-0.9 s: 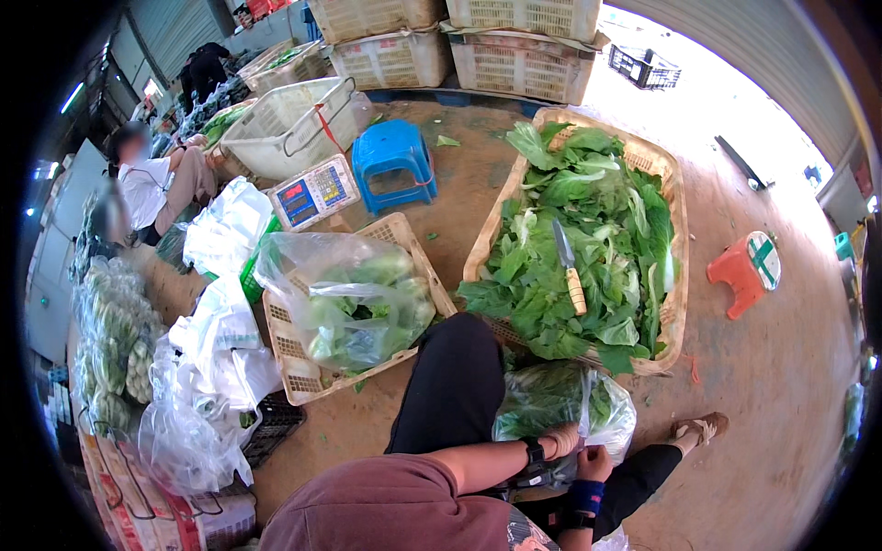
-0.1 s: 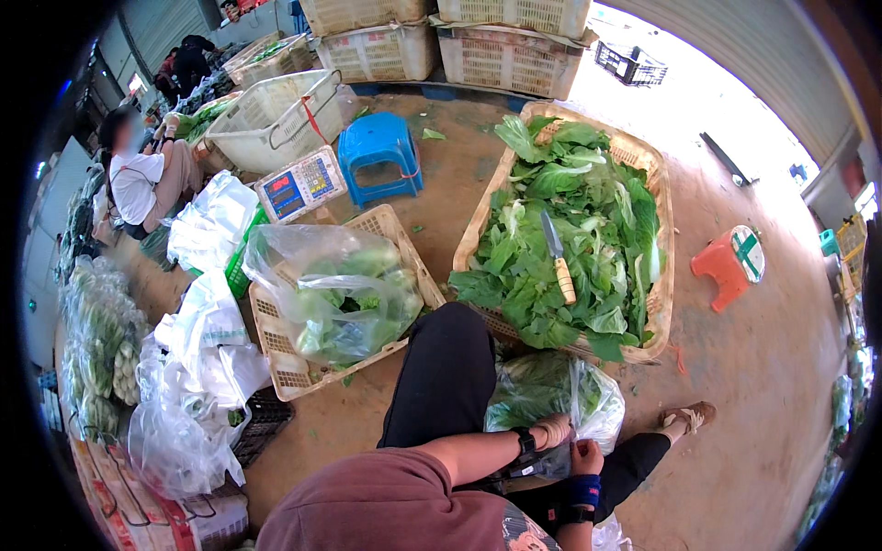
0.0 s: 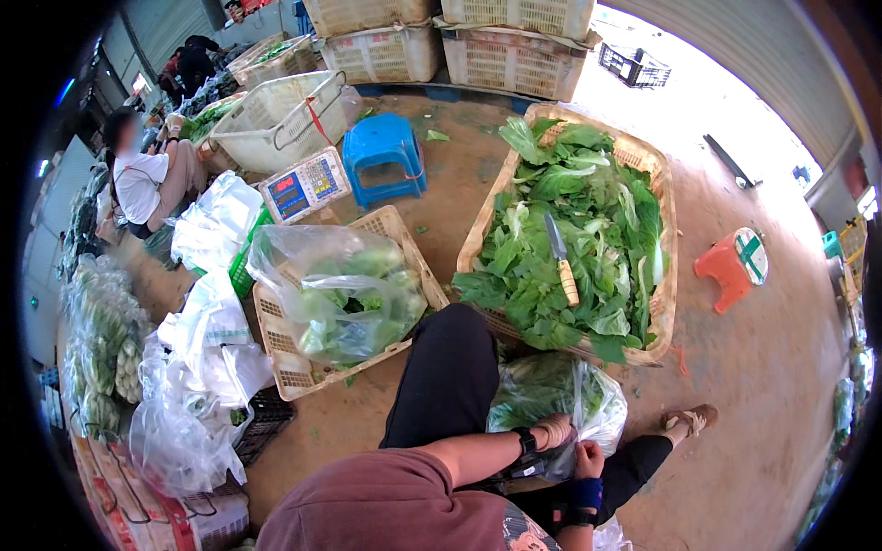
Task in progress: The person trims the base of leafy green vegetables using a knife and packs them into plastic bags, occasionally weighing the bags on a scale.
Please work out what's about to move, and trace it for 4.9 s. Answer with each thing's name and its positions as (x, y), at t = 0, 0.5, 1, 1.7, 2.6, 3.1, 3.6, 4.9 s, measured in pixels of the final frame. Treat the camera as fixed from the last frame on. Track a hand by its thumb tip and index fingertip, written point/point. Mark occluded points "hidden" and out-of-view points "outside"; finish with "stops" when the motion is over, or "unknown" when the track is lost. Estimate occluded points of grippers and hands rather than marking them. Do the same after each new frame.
clear plastic bag of leafy greens: (560, 402) (555, 401) (564, 407) (572, 412) (571, 416) (567, 410) (569, 415) (585, 427)
left hand: (570, 432)/(565, 428) (570, 433)/(568, 430) (567, 436)/(561, 434) (569, 425)/(566, 430) (575, 409)/(566, 417) (563, 448)/(575, 430) (553, 435)/(557, 426) (522, 347)/(523, 358)
right hand: (577, 445)/(578, 451) (574, 451)/(576, 453) (562, 456)/(563, 461) (615, 455)/(602, 461) (589, 452)/(594, 437) (584, 438)/(588, 430) (585, 447)/(589, 437) (684, 402)/(672, 400)

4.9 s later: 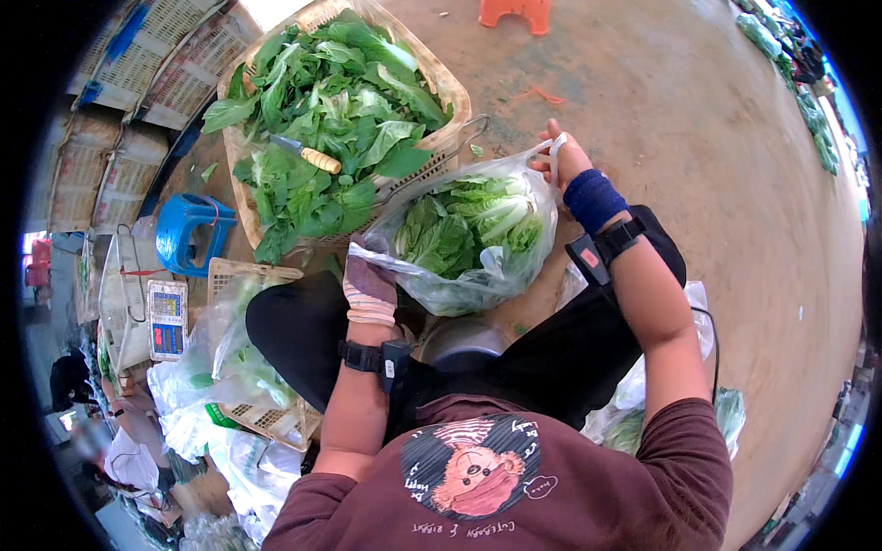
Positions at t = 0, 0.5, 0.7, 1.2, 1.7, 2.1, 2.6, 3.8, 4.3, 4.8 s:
clear plastic bag of leafy greens: (466, 237) (492, 215) (477, 228) (488, 215) (510, 202) (499, 201) (475, 231) (488, 241) stops
knife with a wooden handle: (305, 153) (305, 153) (305, 153) (305, 153) (305, 153) (305, 153) (305, 153) (305, 153) (319, 125) (307, 154)
head of lettuce with a white base: hidden hidden hidden hidden hidden hidden (443, 231) (268, 235) (294, 208) (351, 195)
left hand: (352, 238)/(364, 243) (354, 182)/(368, 189) (353, 217)/(374, 209) (402, 240)/(401, 220) (434, 221)/(433, 213) (402, 245)/(411, 225) (364, 263)/(367, 255) (237, 234)/(243, 216) (275, 200)/(266, 183) (317, 166)/(325, 149)
right hand: (547, 124)/(537, 133) (631, 131)/(626, 142) (574, 174)/(565, 174) (448, 237)/(446, 231) (475, 245)/(473, 236) (457, 245)/(454, 233) (458, 236)/(446, 203) (333, 143)/(346, 138) (331, 137)/(340, 132) (359, 149)/(341, 134)

